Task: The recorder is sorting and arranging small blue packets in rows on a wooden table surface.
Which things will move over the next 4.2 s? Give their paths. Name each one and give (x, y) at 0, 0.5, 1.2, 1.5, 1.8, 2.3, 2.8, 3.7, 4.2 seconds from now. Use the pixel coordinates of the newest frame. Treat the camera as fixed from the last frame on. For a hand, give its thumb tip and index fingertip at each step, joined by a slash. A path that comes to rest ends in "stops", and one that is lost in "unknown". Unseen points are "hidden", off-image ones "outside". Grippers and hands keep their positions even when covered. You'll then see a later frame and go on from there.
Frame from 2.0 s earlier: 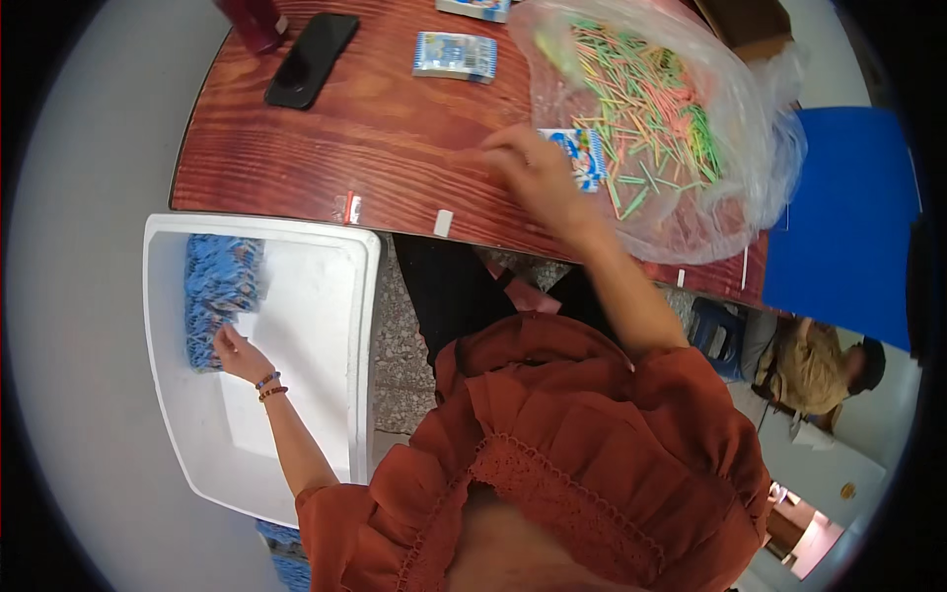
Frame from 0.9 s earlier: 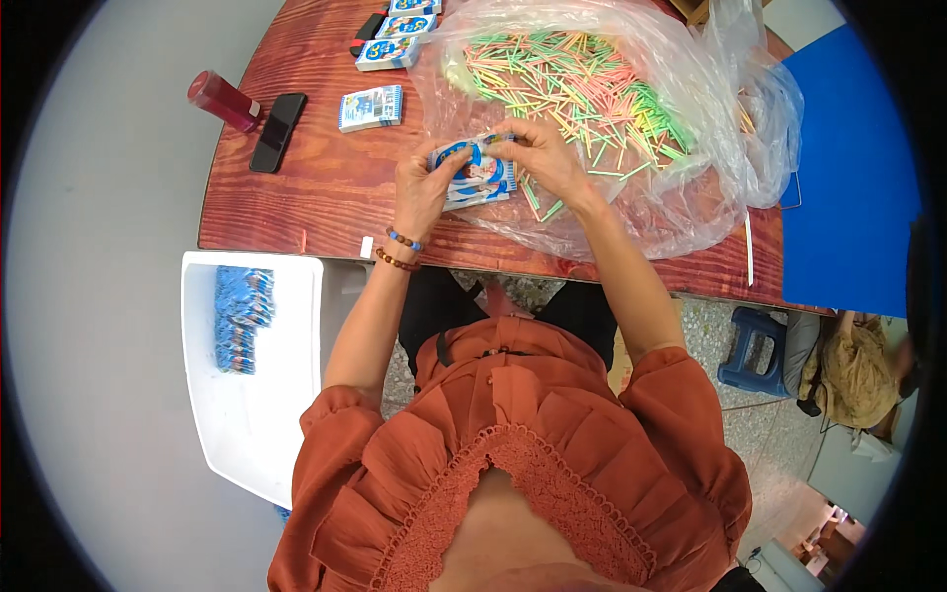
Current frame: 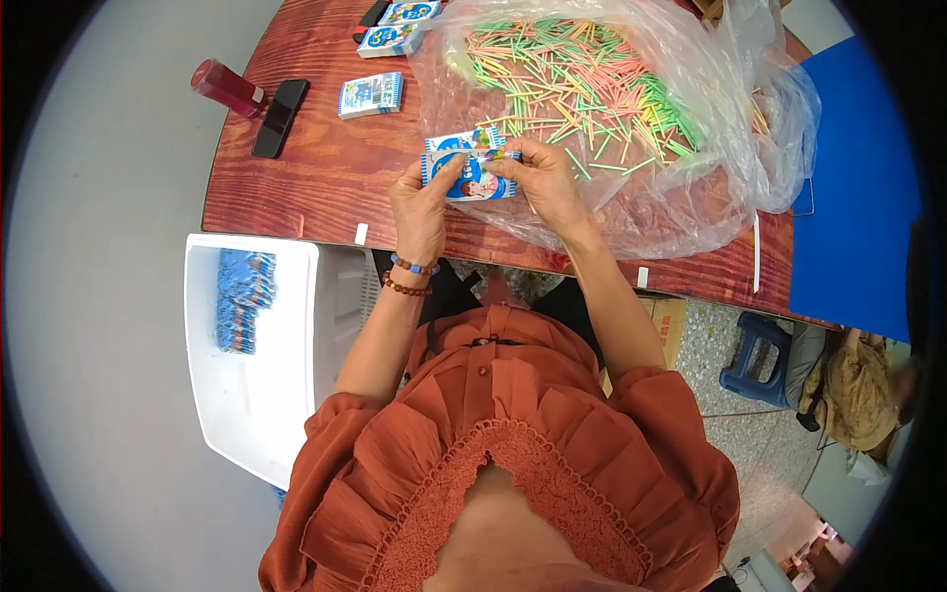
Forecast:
blue and white candy packet: (466, 154) (465, 160) (496, 180) (476, 168) (473, 168) (471, 171) (470, 175) (474, 176) (491, 151)
left hand: (455, 160)/(462, 157) (438, 156)/(458, 162) (463, 165)/(474, 160) (451, 158)/(466, 155) (444, 161)/(459, 157) (444, 160)/(460, 157) (446, 163)/(459, 157) (450, 162)/(461, 158) (461, 142)/(477, 141)
right hand: (492, 162)/(486, 158) (513, 173)/(511, 149) (508, 203)/(490, 188) (593, 74)/(597, 74) (587, 77)/(593, 72) (601, 60)/(597, 69) (589, 87)/(589, 84) (577, 96)/(582, 86) (600, 72)/(595, 71)

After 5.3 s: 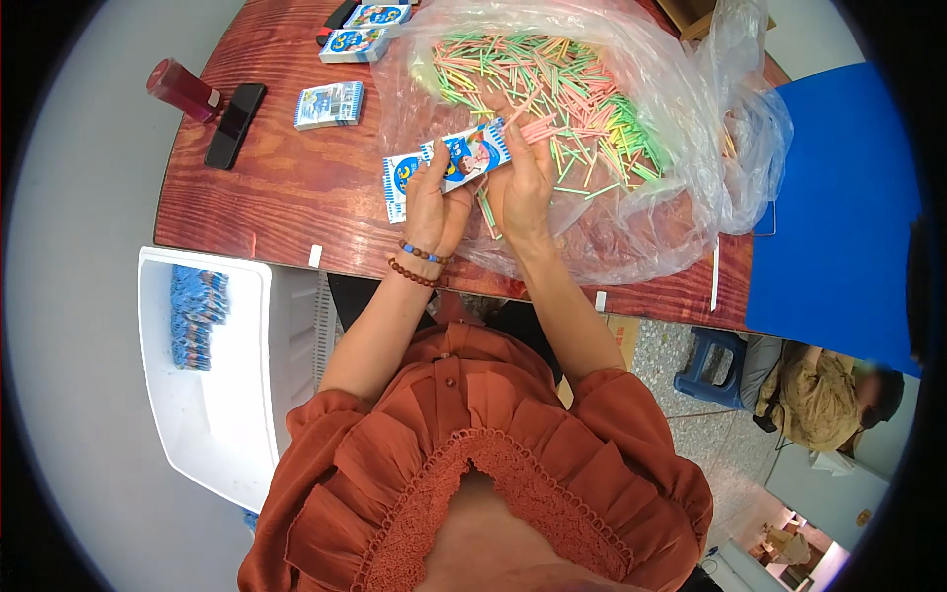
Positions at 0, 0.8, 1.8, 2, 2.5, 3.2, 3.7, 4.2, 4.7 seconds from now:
blue and white candy packet: (468, 154) (475, 127) (432, 126) (433, 135) (457, 130) (416, 91) (326, 126) stops
blue and white candy packet: (410, 181) (410, 181) (410, 181) (410, 181) (410, 181) (410, 181) (410, 181) (380, 174) (397, 165)
bunch of mostly pink candy sticks: (528, 132) (516, 107) hidden hidden hidden hidden hidden hidden hidden
a few pink candy sticks: hidden hidden hidden (513, 124) (506, 88) hidden hidden hidden hidden
left hand: (437, 142)/(461, 139) (450, 119)/(473, 110) (403, 123)/(421, 116) (404, 130)/(422, 123) (425, 124)/(446, 116) (395, 107)/(406, 89) (311, 134)/(304, 132) (414, 179)/(384, 163) (404, 154)/(385, 143)
right hand: (515, 127)/(501, 103) (515, 104)/(498, 76) (514, 140)/(508, 131) (512, 141)/(514, 133) (490, 101)/(487, 92) (455, 86)/(450, 84) (337, 99)/(344, 107) (445, 166)/(452, 148) (436, 138)/(432, 134)

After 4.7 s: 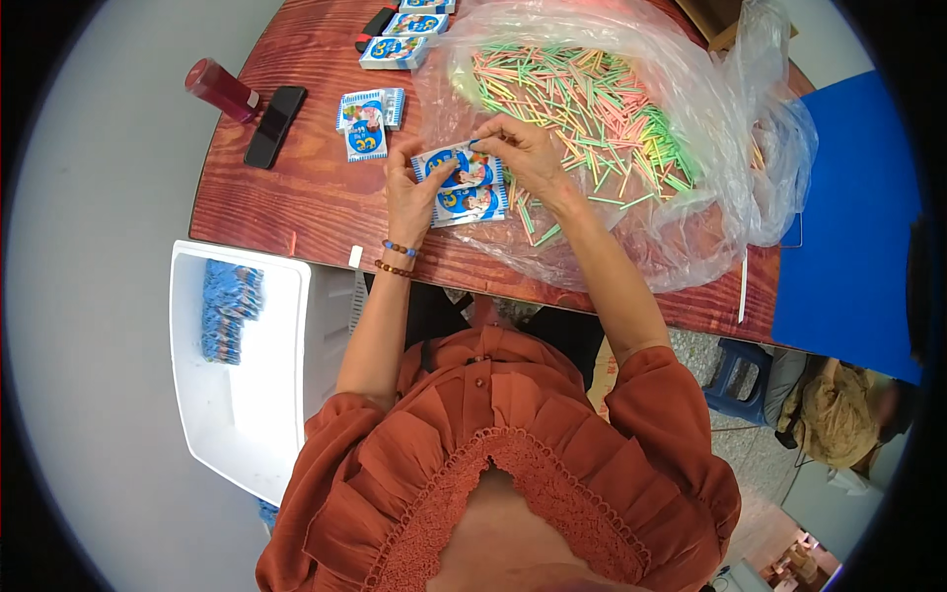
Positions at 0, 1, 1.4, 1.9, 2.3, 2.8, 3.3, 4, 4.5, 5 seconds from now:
blue and white candy packet: (456, 167) (471, 170) (485, 167) (472, 169) (465, 168) (462, 170) (463, 170) (494, 157) (517, 147) (531, 138)
blue and white candy packet: (469, 201) (469, 201) (469, 201) (469, 201) (469, 201) (469, 201) (469, 201) (451, 169) (461, 175) (461, 175)
bunch of green and pink candy sticks: hidden hidden hidden hidden hidden hidden (570, 58) (591, 97) (609, 117) (599, 124)
left hand: (447, 160)/(428, 148) (443, 162)/(450, 161) (447, 155)/(464, 164) (449, 166)/(466, 168) (436, 168)/(454, 172) (440, 166)/(453, 166) (440, 164)/(458, 167) (467, 150)/(481, 153) (491, 133)/(504, 143) (500, 129)/(511, 132)
right hand: (478, 145)/(475, 141) (488, 164)/(482, 163) (507, 184)/(499, 165) (600, 92)/(605, 85) (553, 76)/(566, 56) (564, 67)/(569, 63) (562, 59)/(562, 66) (595, 86)/(585, 82) (609, 107)/(603, 95) (593, 116)/(565, 95)

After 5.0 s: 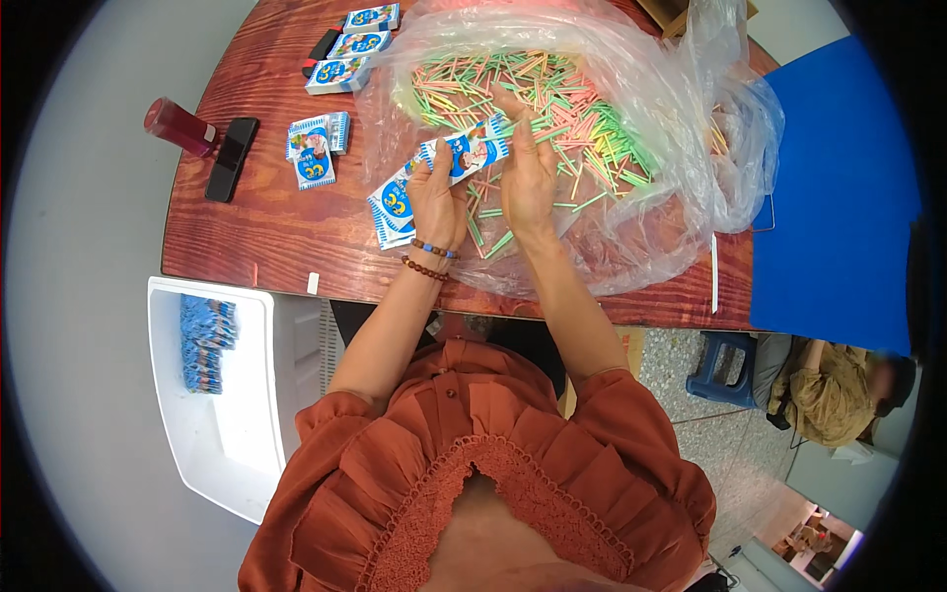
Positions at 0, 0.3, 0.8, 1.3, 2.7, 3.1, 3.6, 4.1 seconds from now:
blue and white candy packet: (468, 151) (468, 142) (456, 124) (381, 132) (314, 169) stops
blue and white candy packet: (401, 198) (401, 198) (401, 198) (401, 198) (424, 180) (428, 181) (424, 188) (431, 199)
bunch of green and pink candy sticks: (534, 129) (515, 116) hidden hidden hidden hidden hidden hidden
left hand: (438, 145)/(450, 147) (441, 140)/(457, 131) (442, 134)/(456, 118) (370, 150)/(377, 137) (403, 180)/(381, 167) (420, 176)/(420, 167) (399, 180)/(410, 182) (400, 188)/(417, 197)
right hand: (527, 121)/(498, 103) (534, 101)/(507, 84) (492, 129)/(479, 123) (423, 110)/(417, 118) (439, 155)/(441, 156) (457, 164)/(456, 153) (476, 169)/(471, 171) (452, 220)/(438, 203)

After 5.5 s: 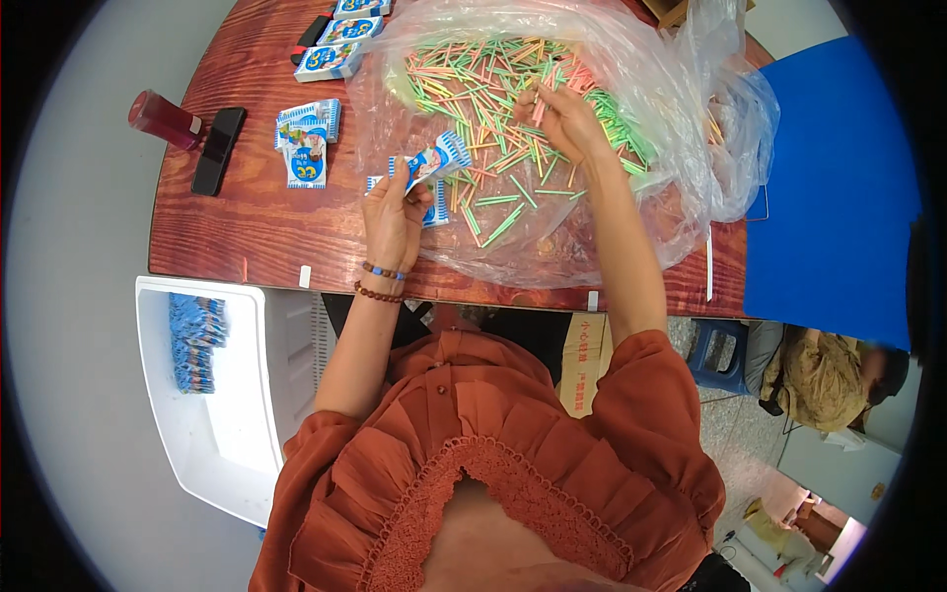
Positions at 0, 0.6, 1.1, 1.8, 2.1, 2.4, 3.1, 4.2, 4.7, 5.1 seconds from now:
blue and white candy packet: (429, 163) (454, 150) (450, 146) (462, 138) (471, 136) (441, 126) (407, 147) (321, 161) (306, 160) (302, 168)
blue and white candy packet: (419, 201) (419, 201) (419, 201) (419, 201) (419, 201) (419, 201) (419, 201) (419, 201) (419, 201) (348, 213)
bunch of pink and green candy sticks: (545, 92) (516, 111) (508, 129) (501, 121) hidden hidden hidden hidden hidden hidden
left hand: (398, 162)/(416, 172) (420, 147)/(442, 155) (417, 144)/(438, 148) (434, 137)/(452, 135) (442, 133)/(460, 129) (413, 133)/(433, 127) (382, 151)/(403, 143) (322, 169)/(318, 153) (302, 190)/(286, 186) (384, 199)/(358, 193)
right hand: (542, 84)/(530, 95) (516, 101)/(470, 105) (526, 115)/(491, 99) (517, 110)/(485, 86) (514, 105)/(482, 88) (543, 85)/(524, 72) (525, 111)/(518, 100) (335, 153)/(332, 147) (311, 142)/(314, 123) (424, 180)/(433, 158)

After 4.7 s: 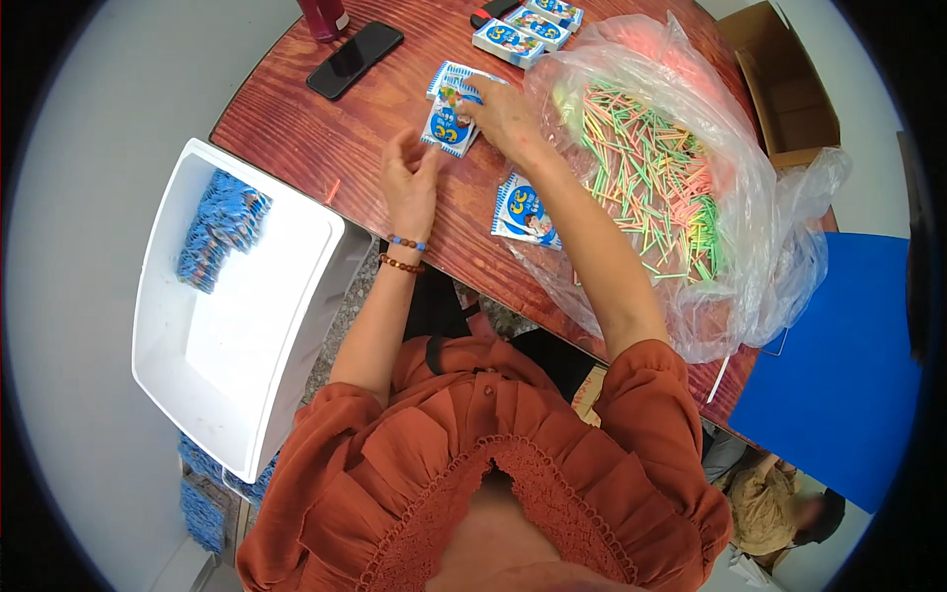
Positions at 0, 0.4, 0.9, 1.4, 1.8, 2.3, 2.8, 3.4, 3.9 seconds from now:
blue and white candy packet: (528, 210) (536, 209) (541, 196) (559, 202) (565, 212) (568, 216) (566, 220) (577, 220) (576, 225)
left hand: (434, 146)/(414, 132) (505, 196)/(483, 178) (504, 189)/(489, 187) (528, 181)/(529, 175) (533, 189)/(533, 184) (536, 189)/(538, 186) (536, 191)/(537, 189) (534, 185)/(538, 197) (542, 194)/(544, 197)
right hand: (463, 106)/(470, 89) (549, 198)/(564, 184) (554, 188)/(563, 182) (561, 194)/(558, 192) (569, 201)/(563, 199) (566, 210)/(562, 204) (566, 211)/(562, 211) (587, 239)/(596, 220) (582, 225)/(590, 211)

